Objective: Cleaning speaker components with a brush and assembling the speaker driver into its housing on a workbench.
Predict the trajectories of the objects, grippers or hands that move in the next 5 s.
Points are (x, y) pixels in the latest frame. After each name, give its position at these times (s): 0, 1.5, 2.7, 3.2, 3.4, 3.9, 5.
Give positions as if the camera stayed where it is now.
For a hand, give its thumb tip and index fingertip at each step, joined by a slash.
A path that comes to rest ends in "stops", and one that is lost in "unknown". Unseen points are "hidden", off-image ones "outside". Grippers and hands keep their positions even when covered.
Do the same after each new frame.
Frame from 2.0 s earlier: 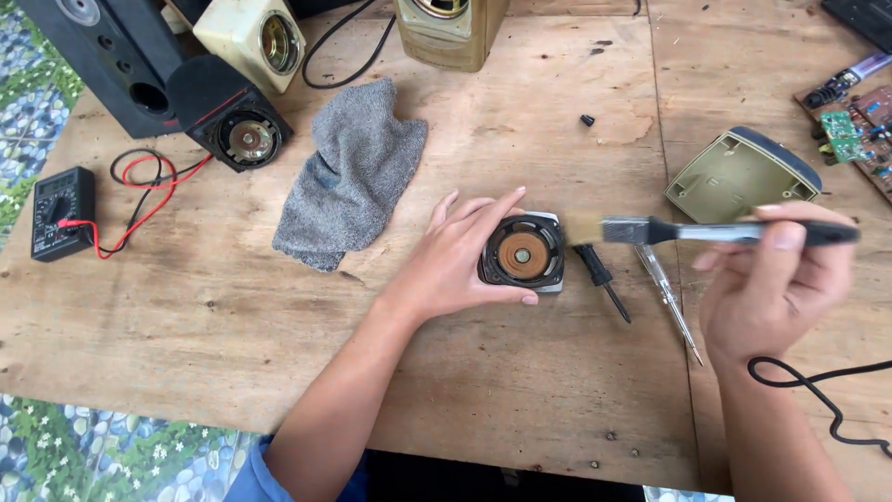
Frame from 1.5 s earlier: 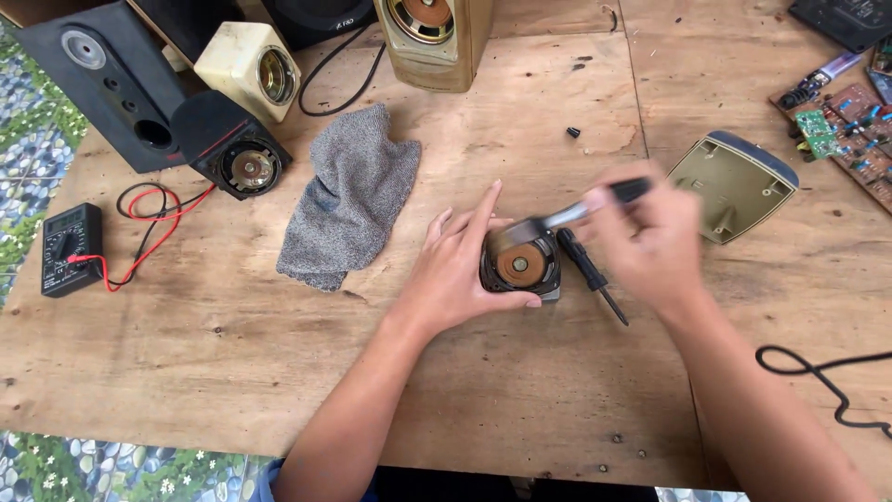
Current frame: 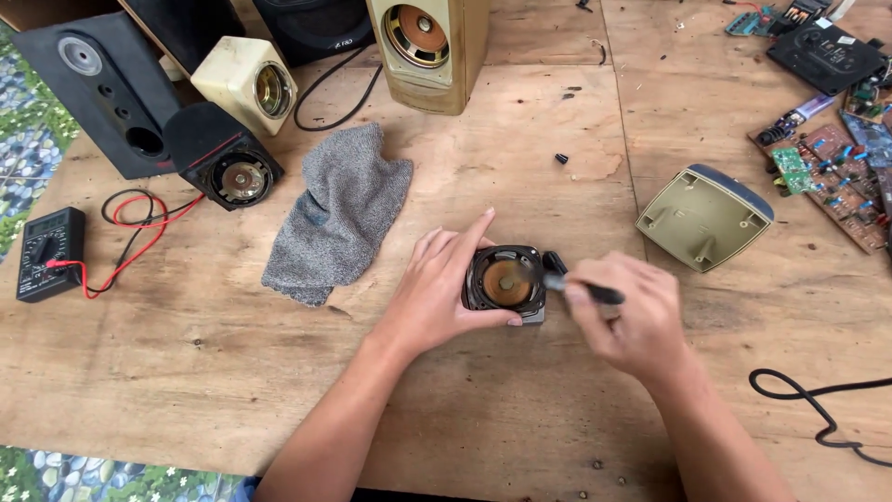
paintbrush with grey and black handle: (560, 283) (555, 270) (590, 235) (638, 206) (626, 225) (633, 266) (633, 266)
dark blue speaker housing with beige interior: (705, 216) (705, 216) (705, 216) (705, 216) (705, 216) (705, 216) (584, 239)
left hand: (515, 326)/(489, 212) (512, 373)/(481, 199) (522, 332)/(481, 196) (516, 322)/(490, 207) (519, 322)/(489, 208) (518, 323)/(490, 209) (539, 346)/(494, 208)
right hand: (567, 282)/(566, 282) (590, 246)/(576, 263) (634, 229)/(617, 224) (637, 224)/(630, 216) (649, 222)/(669, 266) (818, 190)/(819, 203) (544, 282)/(666, 181)

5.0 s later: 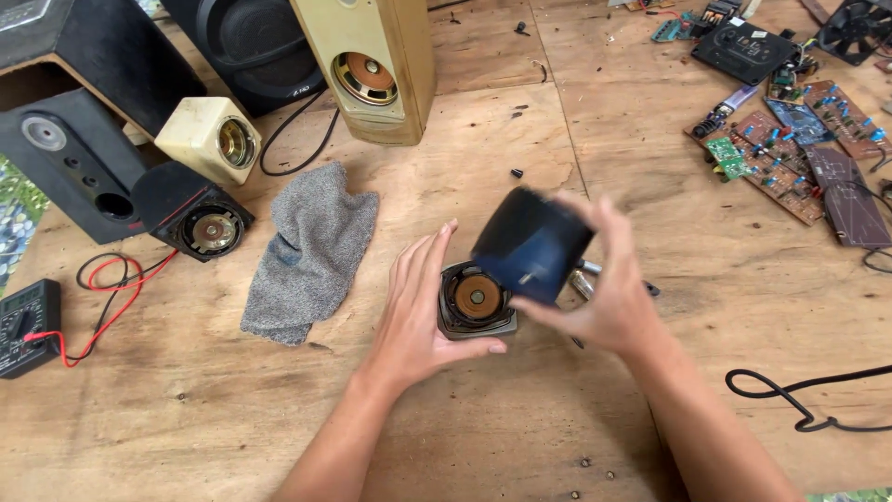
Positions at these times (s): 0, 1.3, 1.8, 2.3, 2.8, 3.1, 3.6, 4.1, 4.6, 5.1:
paintbrush with grey and black handle: (592, 269) (613, 205) (535, 235) (548, 247) (505, 300) (536, 252) (546, 234) (562, 268) (545, 275) (504, 258)
dark blue speaker housing with beige interior: (532, 247) (427, 261) (425, 256) (423, 259) (435, 253) (411, 256) (420, 263) (425, 269) (424, 276) (393, 263)
left hand: (507, 353)/(447, 229) (449, 313)/(376, 232) (462, 299)/(389, 229) (456, 299)/(394, 248) (469, 305)/(398, 233) (458, 288)/(349, 219) (460, 303)/(348, 221) (453, 314)/(363, 230) (431, 314)/(374, 231) (349, 274)/(374, 234)
right hand: (505, 292)/(592, 187) (629, 240)/(638, 207) (566, 256)/(545, 232) (574, 262)/(564, 239) (542, 301)/(519, 293) (568, 270)/(545, 240) (574, 249)/(564, 229) (591, 280)/(579, 263) (570, 287)/(555, 269) (535, 284)/(516, 252)

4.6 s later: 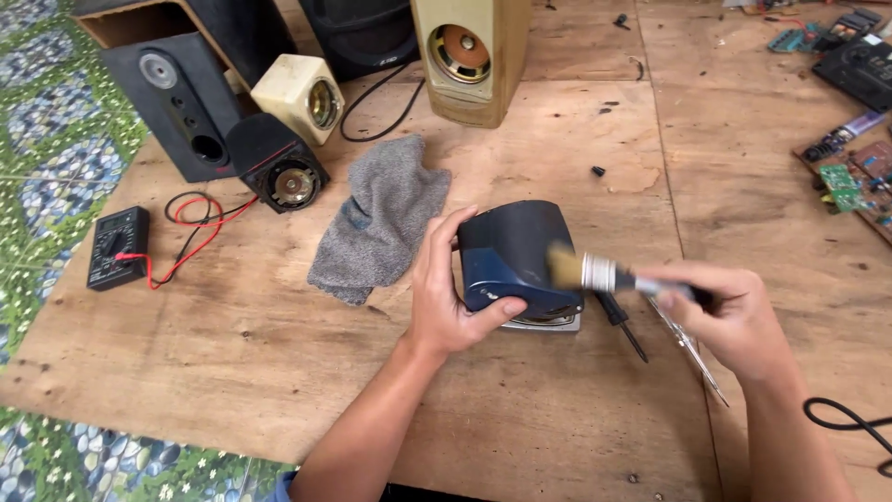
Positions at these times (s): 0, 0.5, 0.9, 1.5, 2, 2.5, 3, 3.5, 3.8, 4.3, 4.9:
paintbrush with grey and black handle: (633, 282) (595, 256) (590, 259) (581, 298) (628, 270) (622, 275) (614, 292) (615, 281) (607, 294) (606, 303) (632, 291)
dark blue speaker housing with beige interior: (519, 259) (481, 243) (496, 251) (513, 263) (502, 248) (497, 246) (513, 259) (528, 265) (530, 270) (523, 272) (521, 270)
left hand: (520, 299)/(471, 208) (439, 246)/(461, 211) (439, 237)/(465, 206) (453, 238)/(506, 207) (470, 238)/(484, 197) (454, 235)/(479, 200) (454, 251)/(490, 199) (482, 270)/(508, 208) (487, 277)/(509, 215) (474, 276)/(505, 216) (470, 275)/(501, 212)
right hand: (656, 299)/(640, 277) (620, 289)/(603, 252) (612, 282)/(616, 262) (609, 319)/(586, 299) (666, 280)/(650, 275) (663, 290)/(643, 285) (670, 289)/(637, 286) (675, 279)/(634, 277) (654, 294)/(622, 290) (664, 307)/(626, 297) (701, 283)/(660, 284)

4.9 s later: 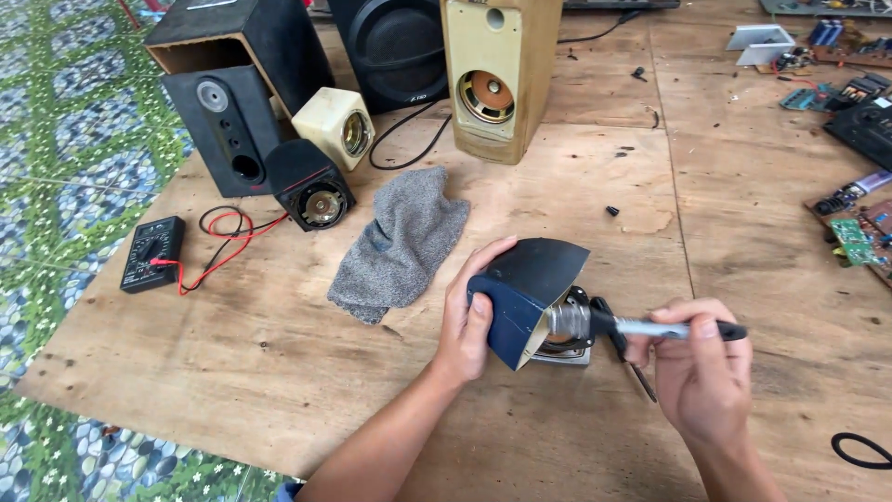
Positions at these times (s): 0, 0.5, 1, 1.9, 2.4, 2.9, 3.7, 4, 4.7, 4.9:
paintbrush with grey and black handle: (634, 326) (640, 328) (603, 331) (651, 329) (618, 332) (601, 324) (654, 300) (705, 264) (674, 260) (677, 264)
dark blue speaker housing with beige interior: (528, 297) (531, 298) (520, 283) (521, 286) (508, 277) (511, 280) (510, 277) (510, 276) (565, 321) (572, 327)
left hand: (480, 298)/(512, 243) (483, 299)/(515, 244) (476, 283)/(484, 227) (477, 299)/(496, 238) (469, 296)/(483, 235) (473, 304)/(488, 239) (474, 303)/(486, 237) (475, 292)/(479, 233) (551, 366)/(497, 250) (577, 381)/(523, 254)
right hand: (700, 322)/(661, 321) (707, 322)/(666, 321) (653, 333)/(621, 328) (717, 312)/(685, 329) (670, 313)/(636, 327) (653, 313)/(610, 318) (711, 305)/(689, 303) (717, 300)/(709, 267) (666, 410)/(653, 295) (567, 404)/(634, 290)

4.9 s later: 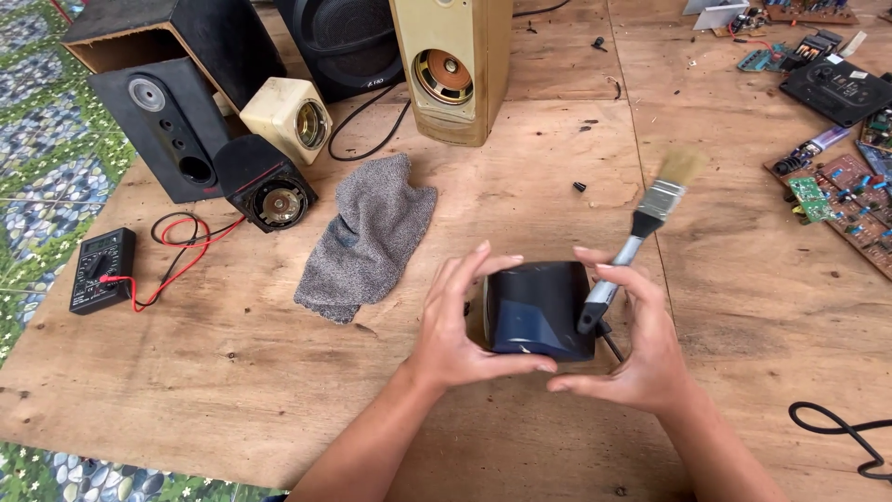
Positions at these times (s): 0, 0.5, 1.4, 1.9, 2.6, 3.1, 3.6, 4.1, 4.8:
paintbrush with grey and black handle: (637, 238) (744, 198) (694, 291) stops
dark blue speaker housing with beige interior: (539, 311) (646, 233) (627, 237) stops
left hand: (549, 364)/(483, 240) (487, 294)/(441, 210) (437, 284)/(452, 277) (537, 367)/(522, 247) (511, 344)/(505, 237) (509, 365)/(492, 237) (510, 352)/(493, 230) (508, 361)/(502, 242) (514, 349)/(496, 226)
right hand: (541, 387)/(599, 267) (643, 269)/(726, 232) (697, 262)/(677, 305) (574, 308)/(572, 280) (541, 337)/(546, 252) (536, 358)/(562, 239) (540, 353)/(574, 232) (538, 359)/(555, 241) (541, 348)/(567, 254)

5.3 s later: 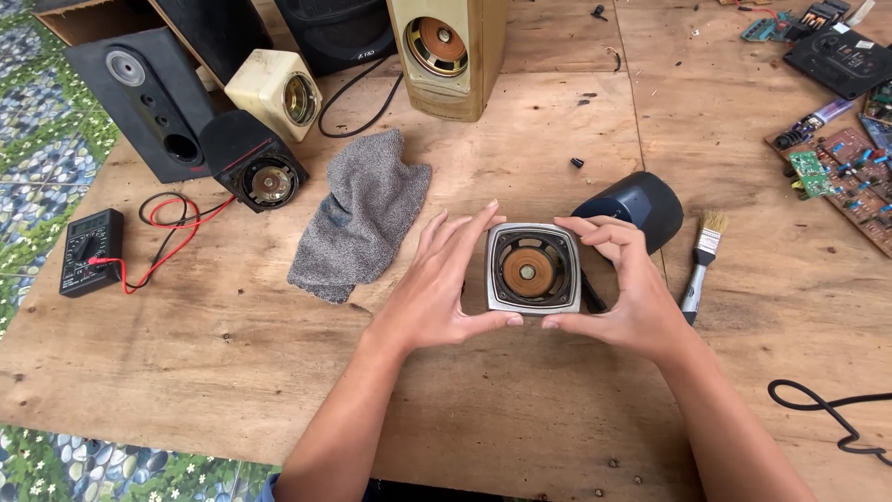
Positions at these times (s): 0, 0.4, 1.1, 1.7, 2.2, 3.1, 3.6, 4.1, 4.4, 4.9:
left hand: (517, 328)/(494, 202) (506, 339)/(496, 220) (508, 335)/(498, 221) (515, 333)/(491, 203) (503, 342)/(499, 222) (509, 338)/(481, 199) (498, 340)/(483, 213) (501, 339)/(483, 207) (500, 338)/(480, 202) (502, 342)/(477, 195)
right hand: (540, 324)/(584, 245) (541, 335)/(558, 260) (540, 328)/(569, 258) (545, 327)/(594, 249) (540, 339)/(548, 246) (550, 333)/(591, 227) (542, 335)/(566, 247) (543, 331)/(568, 246) (542, 333)/(569, 244) (553, 337)/(596, 246)

